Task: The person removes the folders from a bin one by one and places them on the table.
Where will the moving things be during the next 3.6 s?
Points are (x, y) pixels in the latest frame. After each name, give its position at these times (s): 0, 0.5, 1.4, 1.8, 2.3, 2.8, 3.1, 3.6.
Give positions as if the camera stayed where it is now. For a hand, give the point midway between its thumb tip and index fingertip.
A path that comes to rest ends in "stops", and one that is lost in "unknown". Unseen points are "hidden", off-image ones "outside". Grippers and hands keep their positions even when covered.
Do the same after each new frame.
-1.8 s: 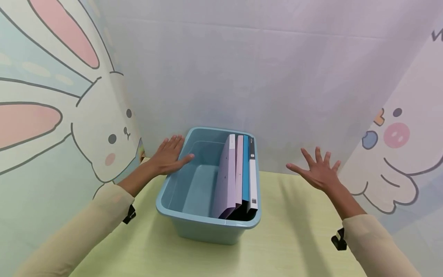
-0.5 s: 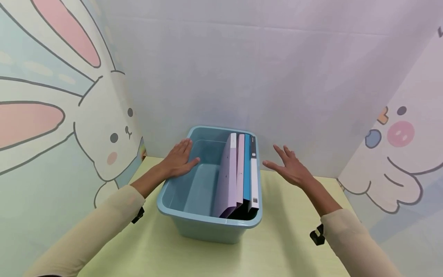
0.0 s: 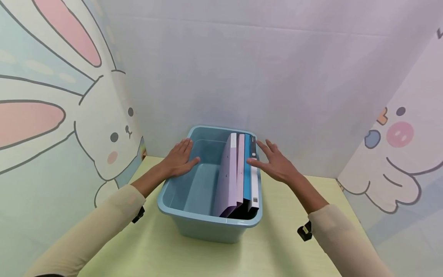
right hand: (255, 151) (240, 153) (220, 158) (216, 158) (216, 158) (221, 161) (225, 157) (238, 147)

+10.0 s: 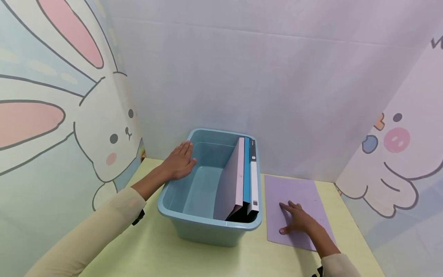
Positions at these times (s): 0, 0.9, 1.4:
purple folder: (296, 210) (318, 211) (320, 212)
right hand: (283, 221) (306, 221) (308, 221)

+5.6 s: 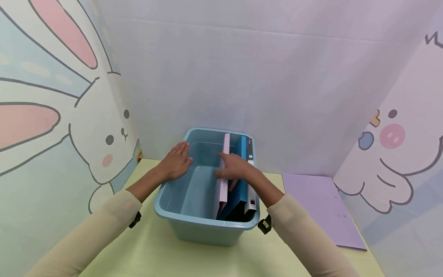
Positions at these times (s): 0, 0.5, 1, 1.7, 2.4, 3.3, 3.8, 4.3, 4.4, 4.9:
pink folder: (223, 179) (222, 180) (224, 176) (231, 172) (243, 167) (278, 169) (293, 175) (305, 180) (305, 181) (298, 193)
right hand: (217, 165) (221, 164) (232, 156) (249, 153) (272, 153) (308, 158) (324, 164) (335, 172) (335, 174) (325, 185)

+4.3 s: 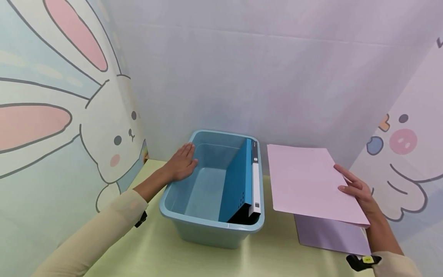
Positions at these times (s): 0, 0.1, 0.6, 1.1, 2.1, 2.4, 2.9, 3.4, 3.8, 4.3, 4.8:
pink folder: (311, 184) (311, 185) (304, 197) (297, 208) (295, 215) (295, 215) (295, 215) (295, 213) (302, 212) (312, 213) (317, 214)
right hand: (342, 176) (342, 179) (332, 189) (322, 199) (320, 216) (310, 212) (270, 211) (264, 215) (273, 216) (284, 216) (288, 217)

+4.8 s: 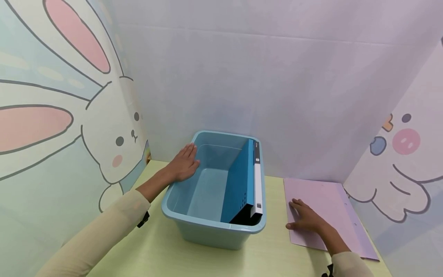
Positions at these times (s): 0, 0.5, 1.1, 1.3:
right hand: (290, 218) (290, 217) (292, 205) (291, 200)

